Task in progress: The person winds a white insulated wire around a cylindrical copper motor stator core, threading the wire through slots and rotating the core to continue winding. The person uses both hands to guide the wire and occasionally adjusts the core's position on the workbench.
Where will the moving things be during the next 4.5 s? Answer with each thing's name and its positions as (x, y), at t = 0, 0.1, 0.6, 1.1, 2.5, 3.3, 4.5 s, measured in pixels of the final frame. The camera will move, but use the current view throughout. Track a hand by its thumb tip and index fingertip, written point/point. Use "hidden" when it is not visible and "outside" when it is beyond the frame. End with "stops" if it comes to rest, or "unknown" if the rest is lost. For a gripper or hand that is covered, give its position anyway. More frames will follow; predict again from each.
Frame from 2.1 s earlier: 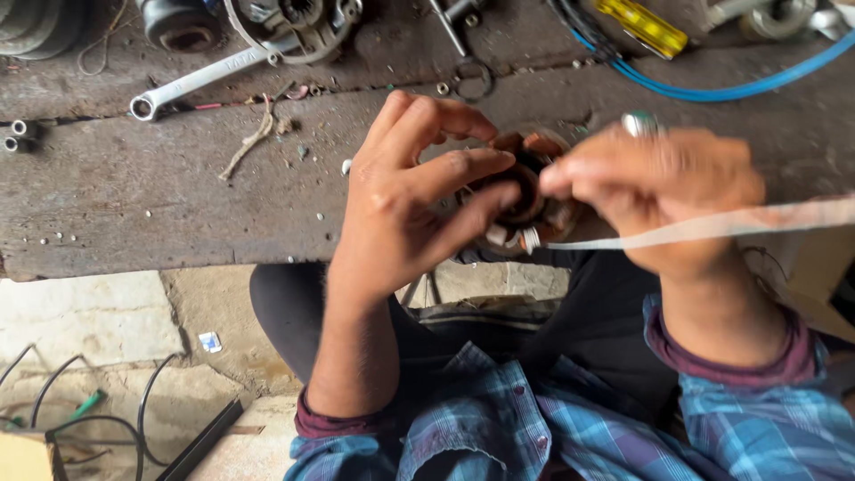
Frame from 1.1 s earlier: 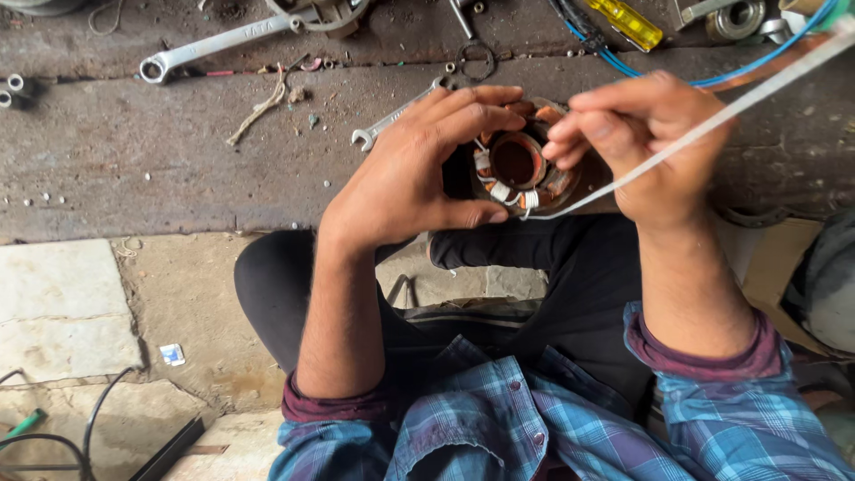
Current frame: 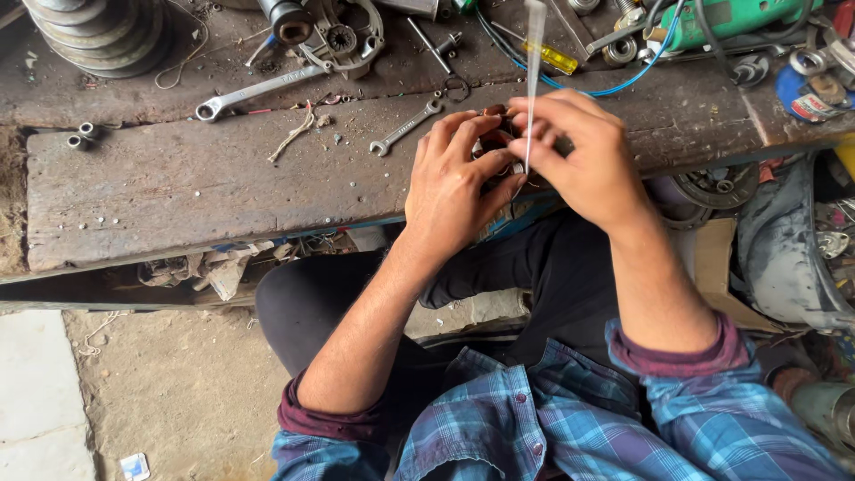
white insulated lacing wire: (532, 83) (526, 81) (544, 95) (527, 111) (530, 95) (566, 208) (579, 220)
right hand: (521, 146)/(519, 109) (540, 148)/(539, 124) (536, 162)/(551, 150) (525, 182)/(541, 162) (525, 193)/(524, 188) (640, 298)/(637, 301) (629, 263)/(634, 287)

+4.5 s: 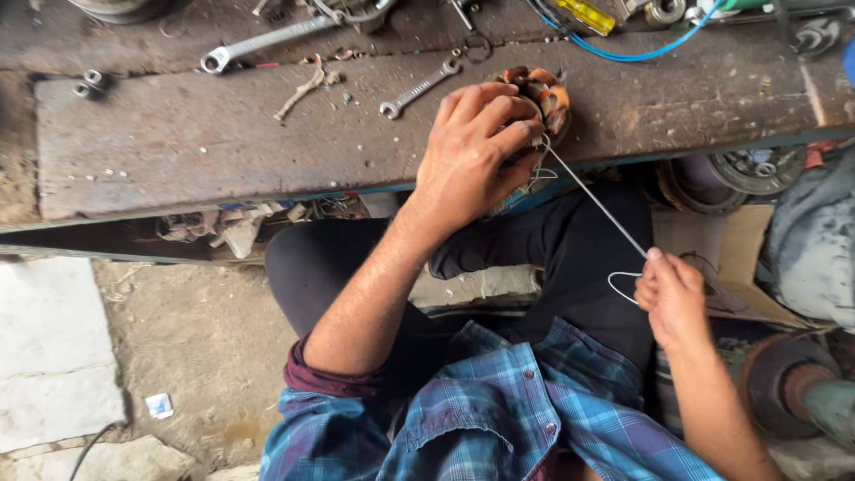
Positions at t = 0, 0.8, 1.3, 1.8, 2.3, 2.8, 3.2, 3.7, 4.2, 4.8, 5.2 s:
white insulated lacing wire: (601, 204) (616, 236) (610, 256) (571, 208) (610, 217) (611, 220) (638, 243) (581, 245) (570, 249) (570, 239) (626, 254)
left hand: (531, 162)/(534, 134) (522, 169)/(547, 127) (535, 164)/(543, 132) (532, 163)/(550, 131) (532, 156)/(551, 126) (537, 150)/(551, 123) (526, 158)/(543, 112) (528, 163)/(501, 41) (524, 166)/(505, 44) (647, 315)/(664, 255) (595, 222)/(602, 221)
right hand: (650, 254)/(653, 279) (700, 319)/(703, 344) (702, 324)/(704, 334) (590, 272)/(581, 262) (654, 278)/(639, 276) (674, 300)/(664, 296) (792, 291)/(757, 275) (650, 331)/(655, 352) (652, 302)/(651, 329) (646, 295)/(636, 307) (658, 309)/(650, 315)

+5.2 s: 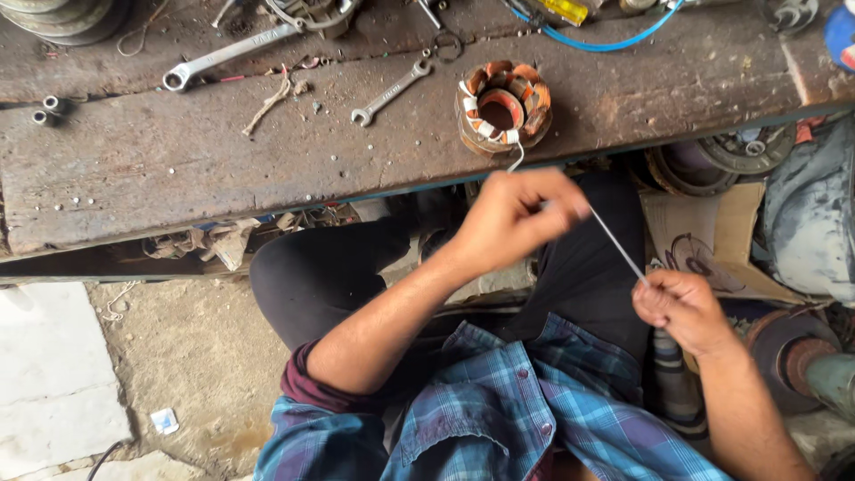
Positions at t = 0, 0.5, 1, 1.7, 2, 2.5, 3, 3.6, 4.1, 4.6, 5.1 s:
white insulated lacing wire: (612, 238) (563, 323) (599, 259) (488, 184) (524, 273) (541, 263) (548, 253) (553, 166) (571, 188) (497, 180) (490, 184)
left hand: (574, 211)/(583, 210) (604, 261)/(592, 274) (594, 253)/(592, 248) (356, 99)/(391, 122) (540, 158)/(538, 137) (585, 236)/(586, 237) (542, 183)/(538, 165) (511, 137)/(525, 156) (463, 197)/(447, 217) (488, 129)/(463, 183) (473, 139)/(510, 137)
right hand: (648, 290)/(640, 296) (621, 278)/(614, 286) (621, 268)/(612, 280) (615, 257)/(602, 262) (609, 252)/(598, 258) (594, 208)/(589, 209) (609, 241)/(602, 249) (602, 205)/(589, 212) (677, 131)/(676, 137) (512, 219)/(511, 208) (452, 231)/(453, 220)

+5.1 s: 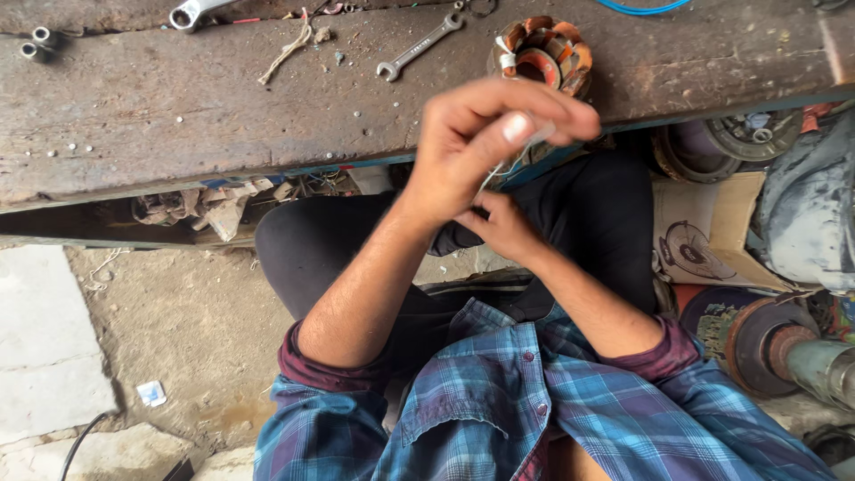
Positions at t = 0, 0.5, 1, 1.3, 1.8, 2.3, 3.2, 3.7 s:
white insulated lacing wire: (505, 168) (567, 205) (521, 133) (609, 142) (638, 205) (653, 156) (684, 136) (680, 134)
left hand: (509, 117)/(545, 117) (580, 247)/(567, 196) (438, 71)/(442, 100) (490, 103)/(482, 114) (592, 186)/(596, 192) (566, 135)/(562, 119) (552, 109)/(559, 84) (557, 107)/(551, 93)
right hand: (456, 215)/(456, 204) (581, 204)/(576, 214) (591, 199)/(594, 198) (747, 130)/(740, 125) (717, 125)/(729, 95) (578, 128)/(585, 123) (624, 44)/(631, 39) (613, 42)/(625, 39)

